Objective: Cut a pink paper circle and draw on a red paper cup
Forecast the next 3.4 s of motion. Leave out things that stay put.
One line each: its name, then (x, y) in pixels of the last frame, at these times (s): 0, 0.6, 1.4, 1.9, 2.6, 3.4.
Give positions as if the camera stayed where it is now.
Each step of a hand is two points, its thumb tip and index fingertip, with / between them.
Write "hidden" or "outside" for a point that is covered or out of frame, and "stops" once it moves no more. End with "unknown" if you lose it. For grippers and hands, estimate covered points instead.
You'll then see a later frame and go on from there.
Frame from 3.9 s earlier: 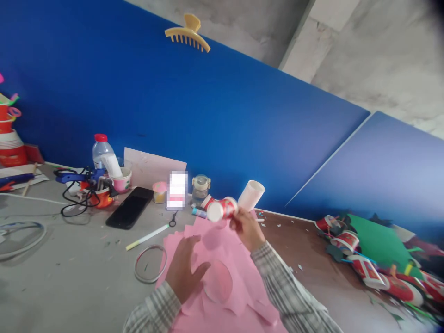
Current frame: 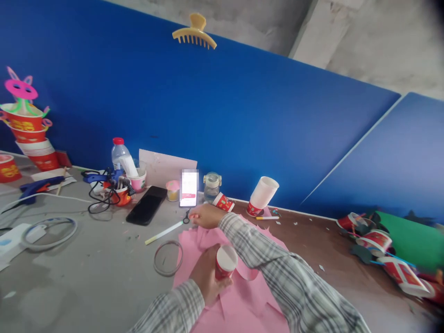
red paper cup: (225, 263) (226, 263) (227, 259) (231, 262) (234, 263) (216, 253)
white marker with green end: (164, 232) (165, 214) (286, 260) (251, 272) (269, 270) (292, 267)
left hand: (230, 281)/(226, 248) (230, 282)/(226, 250) (231, 262)/(218, 237) (228, 259)/(217, 235) (232, 264)/(229, 241) (222, 274)/(223, 262)
right hand: (193, 220)/(189, 221) (177, 216)/(173, 214) (274, 266)/(277, 253) (243, 280)/(243, 262) (273, 267)/(258, 263) (299, 255)/(283, 266)

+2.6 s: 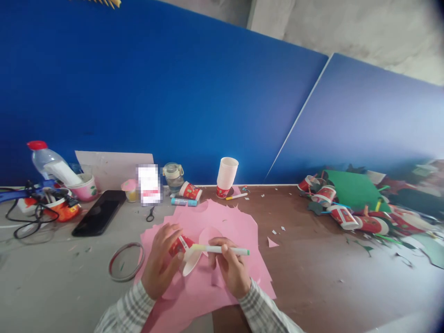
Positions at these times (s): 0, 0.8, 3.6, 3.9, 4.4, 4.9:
red paper cup: (186, 253) (163, 249) (171, 263) (175, 267) (173, 263) (183, 258)
white marker with green end: (221, 250) (241, 240) (198, 246) (191, 257) (192, 259) (213, 253)
left hand: (182, 255)/(182, 232) (166, 269)/(174, 255) (172, 255)/(165, 265) (175, 258)/(175, 261) (176, 257)/(189, 245) (185, 259)/(188, 243)
right hand: (224, 245)/(211, 246) (247, 228)/(235, 241) (187, 256)/(186, 237) (177, 285)/(175, 251) (178, 299)/(174, 253) (213, 251)/(198, 241)

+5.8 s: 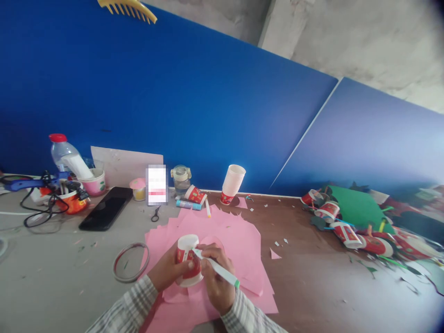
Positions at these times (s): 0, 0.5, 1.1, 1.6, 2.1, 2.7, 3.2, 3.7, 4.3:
white marker with green end: (217, 268) (218, 267) (220, 263) (223, 258) (223, 264) (223, 259) (219, 264) (223, 261) (217, 249)
right hand: (204, 260)/(202, 257) (205, 259)/(201, 258) (207, 255)/(204, 253) (211, 249)/(207, 251) (211, 256)/(206, 259) (212, 251)/(207, 257) (207, 257)/(204, 259) (211, 254)/(207, 254) (208, 244)/(207, 231)

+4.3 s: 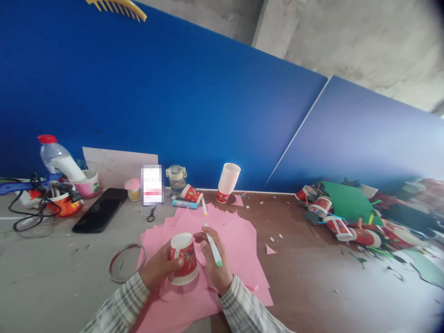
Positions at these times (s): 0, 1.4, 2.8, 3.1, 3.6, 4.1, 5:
red paper cup: (184, 258) (187, 247) stops
white marker with green end: (213, 246) (211, 268) (215, 258) (216, 258) (208, 267) (216, 259) (214, 261)
left hand: (183, 262)/(188, 239) (195, 263)/(191, 240) stops
right hand: (204, 241)/(203, 229) (202, 262)/(196, 253) (207, 252)/(201, 244) (208, 250)/(201, 245) (198, 263)/(193, 255) (209, 251)/(201, 247) (206, 255)/(199, 249)

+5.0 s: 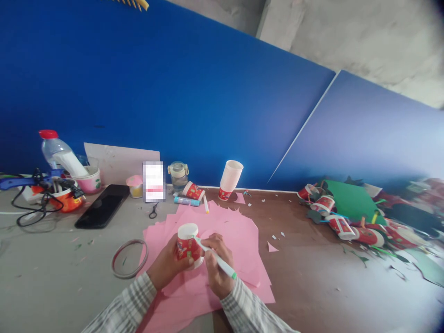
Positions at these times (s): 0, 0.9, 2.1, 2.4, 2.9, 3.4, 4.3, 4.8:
white marker with green end: (216, 258) (210, 248) (211, 263) (211, 264) (208, 266) (210, 264) (214, 262) (209, 264)
left hand: (197, 259)/(193, 239) (187, 247)/(186, 228) (194, 256)/(191, 237) stops
right hand: (209, 252)/(202, 245) (199, 249)/(203, 230) (202, 260)/(198, 249) (200, 260)/(197, 250) (198, 260)/(195, 250) (200, 259)/(197, 251) (204, 257)/(200, 249) (200, 258)/(196, 251)

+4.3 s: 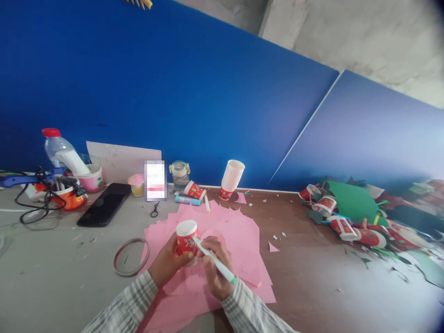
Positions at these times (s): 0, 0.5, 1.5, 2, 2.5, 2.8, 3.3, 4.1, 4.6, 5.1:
white marker with green end: (215, 261) (210, 263) (216, 257) (218, 247) (200, 273) (200, 277) (215, 264) (212, 261) (217, 260) (216, 254)
left hand: (194, 254)/(190, 236) (195, 255)/(191, 235) (195, 255)/(191, 235) (189, 251)/(190, 228) (183, 242)/(187, 226) (184, 251)/(187, 228) (191, 253)/(191, 232) (193, 254)/(191, 231) (192, 252)/(190, 232) (187, 243)/(191, 230)
right hand: (206, 256)/(201, 248) (201, 257)/(197, 250) (207, 252)/(202, 244) (211, 243)/(209, 228) (191, 267)/(187, 253) (191, 271)/(187, 258) (207, 260)/(202, 244) (203, 256)/(199, 251) (209, 254)/(205, 249) (209, 251)/(204, 247)

